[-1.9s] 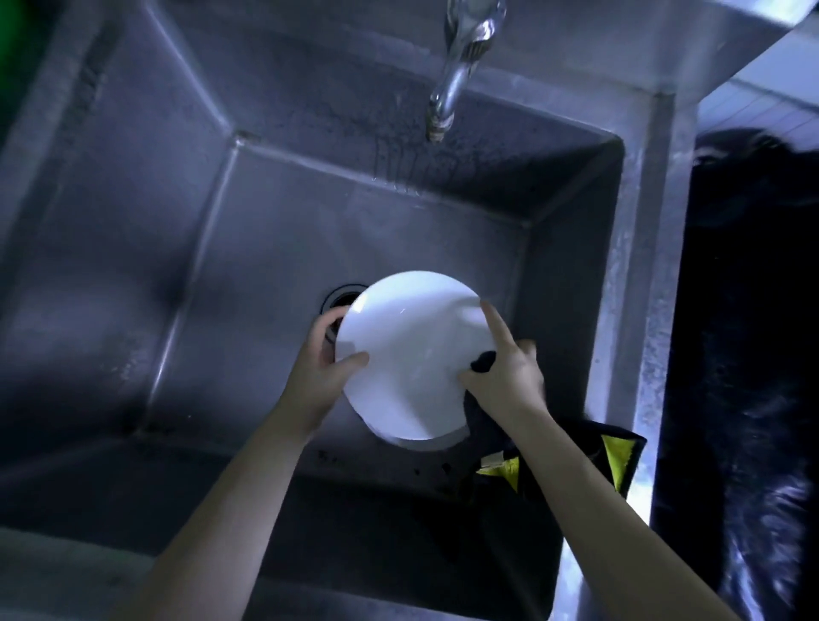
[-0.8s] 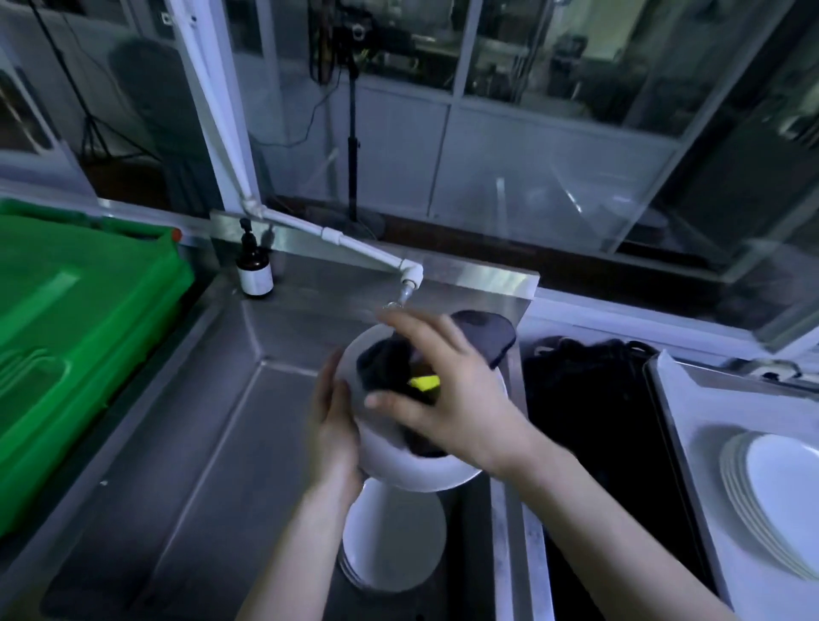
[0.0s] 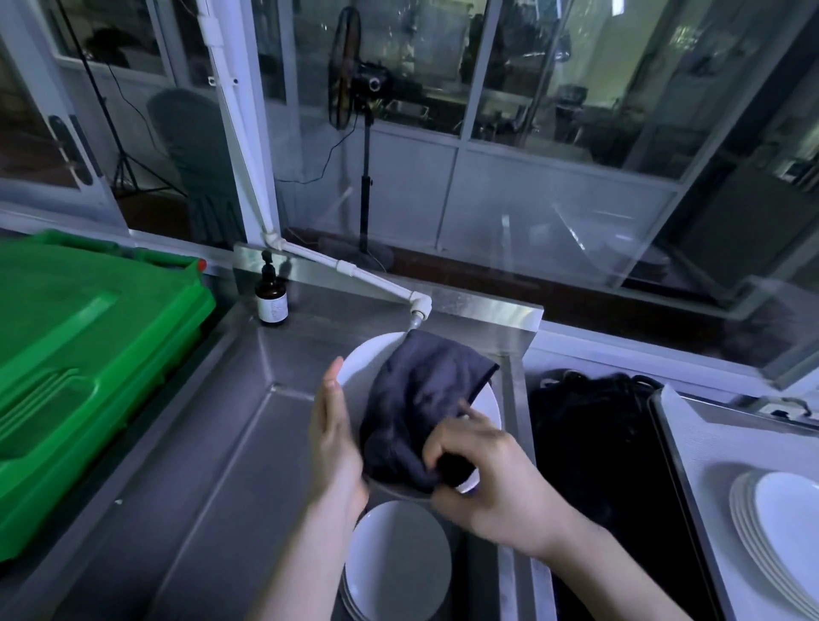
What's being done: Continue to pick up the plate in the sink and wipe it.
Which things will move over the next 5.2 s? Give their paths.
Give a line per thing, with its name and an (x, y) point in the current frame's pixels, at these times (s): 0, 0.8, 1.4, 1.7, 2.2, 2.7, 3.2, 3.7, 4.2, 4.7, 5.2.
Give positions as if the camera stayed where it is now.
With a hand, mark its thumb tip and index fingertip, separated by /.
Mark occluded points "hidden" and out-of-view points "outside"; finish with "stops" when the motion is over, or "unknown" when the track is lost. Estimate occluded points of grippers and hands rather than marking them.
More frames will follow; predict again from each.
white round plate: (417, 416) (413, 402) (429, 419) (402, 399) (427, 420) (425, 412) (396, 389) (427, 433) (416, 451) (414, 378) (418, 424)
dark gray and yellow cloth: (420, 407) (450, 385) (440, 407) (439, 459) (470, 414) (457, 442) (448, 437) (478, 419) (488, 448) (442, 437) (478, 419)
left hand: (328, 374)/(343, 352) (316, 364)/(332, 333) (339, 369)/(354, 338) (311, 357)/(324, 324) (341, 375)/(351, 343) (338, 371)/(352, 342) (308, 359)/(311, 327) (372, 366)/(391, 325) (376, 369)/(395, 332) (356, 368)/(332, 343) (378, 360)/(375, 332)
right hand: (443, 484)/(438, 475) (437, 383)/(432, 326) (397, 381)/(400, 330) (420, 456)/(425, 397) (417, 385)/(427, 333) (400, 416)/(396, 361) (457, 400)/(475, 390) (438, 366)/(454, 335) (445, 387)/(456, 362) (477, 376)/(477, 370) (440, 360)/(460, 353)

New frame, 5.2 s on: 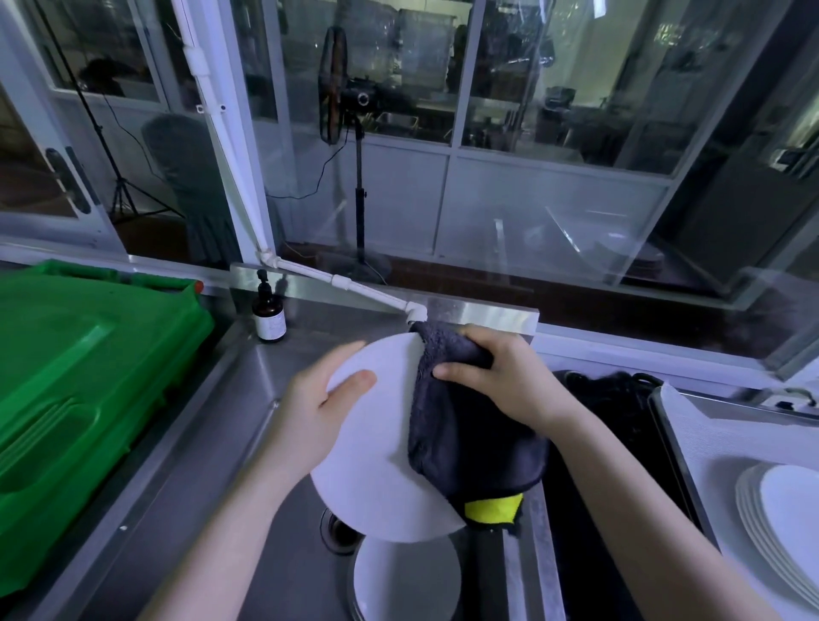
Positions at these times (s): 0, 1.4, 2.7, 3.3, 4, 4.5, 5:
white round plate: (412, 437) (413, 447) (393, 432) (394, 394) (393, 405) (392, 401) (387, 421)
dark gray and yellow cloth: (471, 429) (473, 438) (457, 432) (445, 429) (446, 437) (428, 425) (394, 453)
left hand: (371, 375)/(367, 347) (382, 382)/(383, 353) (373, 358)/(364, 359) (324, 353)/(328, 347) (326, 362)/(330, 354) (345, 352)/(327, 339) (342, 398)/(326, 373)
right hand: (431, 372)/(450, 365) (430, 374)/(454, 373) (431, 370)/(445, 368) (453, 364)/(455, 359) (454, 373)/(454, 366) (441, 392)/(446, 388) (397, 470)/(392, 428)

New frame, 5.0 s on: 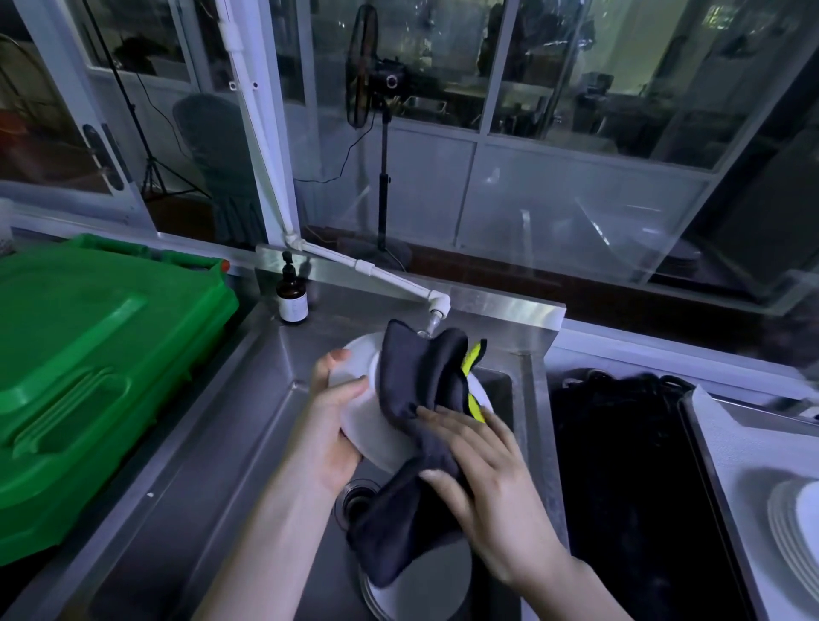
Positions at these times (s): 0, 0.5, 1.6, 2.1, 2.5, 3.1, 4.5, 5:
white round plate: (411, 410) (405, 384) (426, 397) (438, 401) (390, 382) (397, 382) (407, 384) (395, 373)
dark gray and yellow cloth: (418, 442) (425, 436) (425, 436) (431, 447) (418, 460) (420, 419) (447, 422) (422, 491)
left hand: (366, 384)/(351, 358) (357, 352)/(336, 308) (378, 361)/(373, 303) (378, 366)/(374, 307) (328, 338)/(311, 296) (333, 340)/(329, 307) (343, 355)/(337, 320) (324, 342)/(323, 314)
right hand: (422, 460)/(417, 417) (434, 407)/(431, 346) (417, 373)/(386, 311) (396, 397)/(362, 331) (470, 376)/(459, 320) (397, 494)/(361, 417) (428, 458)/(400, 385) (476, 383)/(456, 331)

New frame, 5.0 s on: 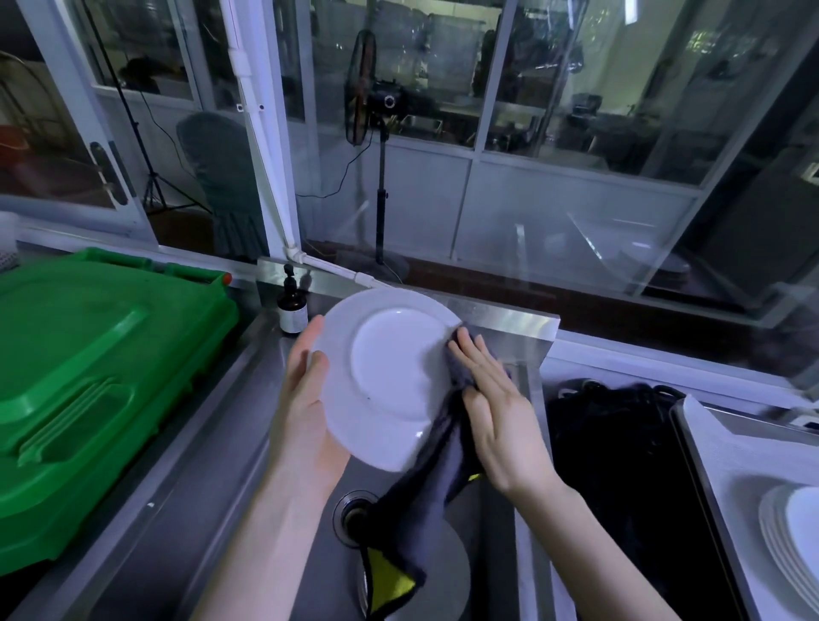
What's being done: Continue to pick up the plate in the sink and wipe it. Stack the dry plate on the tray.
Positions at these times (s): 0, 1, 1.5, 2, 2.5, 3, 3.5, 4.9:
white round plate: (395, 379) (421, 364) (565, 405) (788, 506) outside outside outside outside
dark gray and yellow cloth: (422, 493) (486, 480) (620, 544) outside outside outside outside outside
left hand: (328, 350)/(327, 323) (357, 321)/(370, 321) (482, 388)/(494, 360) (695, 440)/(710, 418) (769, 525)/(781, 512) outside (813, 520)/outside (629, 448)/(629, 442)
right hand: (473, 389)/(453, 339) (497, 374)/(490, 365) (656, 423)/(651, 430) outside outside outside outside outside

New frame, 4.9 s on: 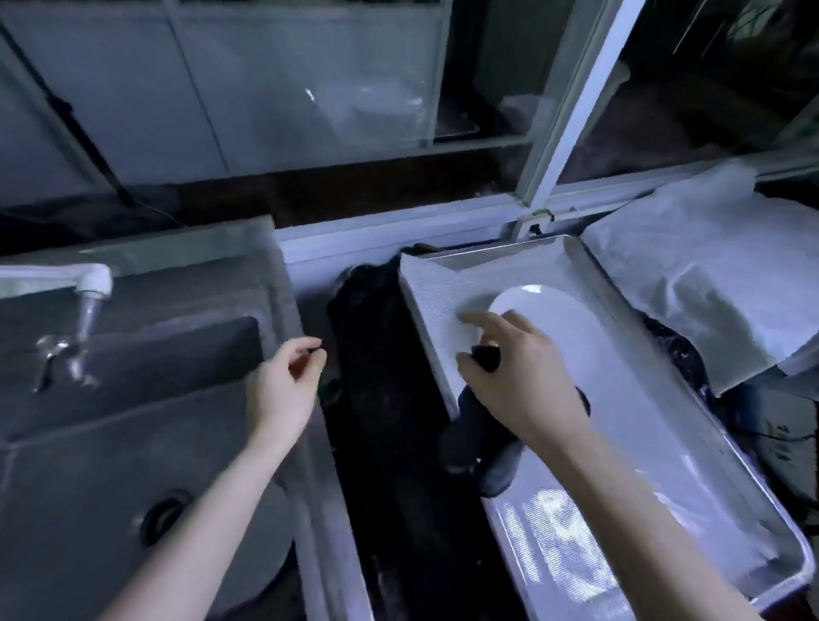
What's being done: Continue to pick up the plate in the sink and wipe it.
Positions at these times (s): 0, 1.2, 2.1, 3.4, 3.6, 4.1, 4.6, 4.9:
white round plate: (241, 544) (234, 539) (125, 521) outside outside outside outside outside
dark gray and yellow cloth: (490, 433) (272, 560) (186, 554) outside outside outside outside outside
left hand: (320, 352)/(322, 345) (160, 588)/(164, 573) (59, 538)/(28, 514) outside outside outside outside outside
right hand: (464, 355)/(458, 314) (255, 531)/(276, 502) (166, 513)/(176, 502) outside outside outside outside outside

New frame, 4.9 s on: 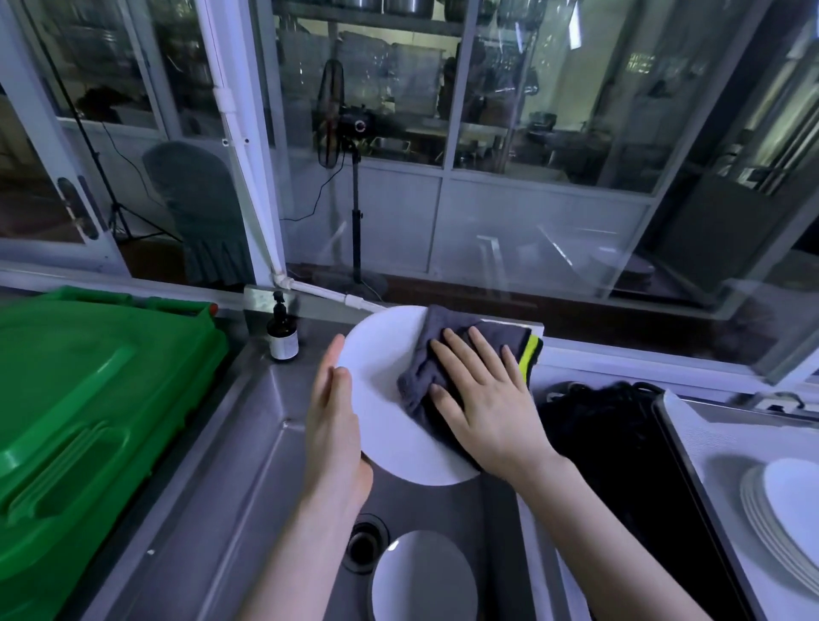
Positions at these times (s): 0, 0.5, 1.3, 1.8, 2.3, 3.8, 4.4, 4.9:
white round plate: (424, 396) (455, 411) (444, 408) (418, 396) (432, 465) (420, 438) (423, 404) (431, 460)
dark gray and yellow cloth: (463, 371) (452, 384) (500, 414) (493, 470) (501, 440) (491, 444) (459, 455) (482, 426)
left hand: (343, 366)/(347, 331) (380, 371)/(390, 338) (368, 357)/(382, 323) (341, 357)/(353, 329) (416, 369)/(446, 354) (401, 372)/(411, 354) (368, 389)/(351, 377) (418, 395)/(432, 378)
right hand: (435, 386)/(437, 338) (422, 405)/(410, 355) (486, 373)/(499, 372) (476, 429)/(479, 413) (468, 407)/(473, 391) (470, 407)/(476, 396) (473, 419)/(472, 415) (447, 398)/(455, 383)

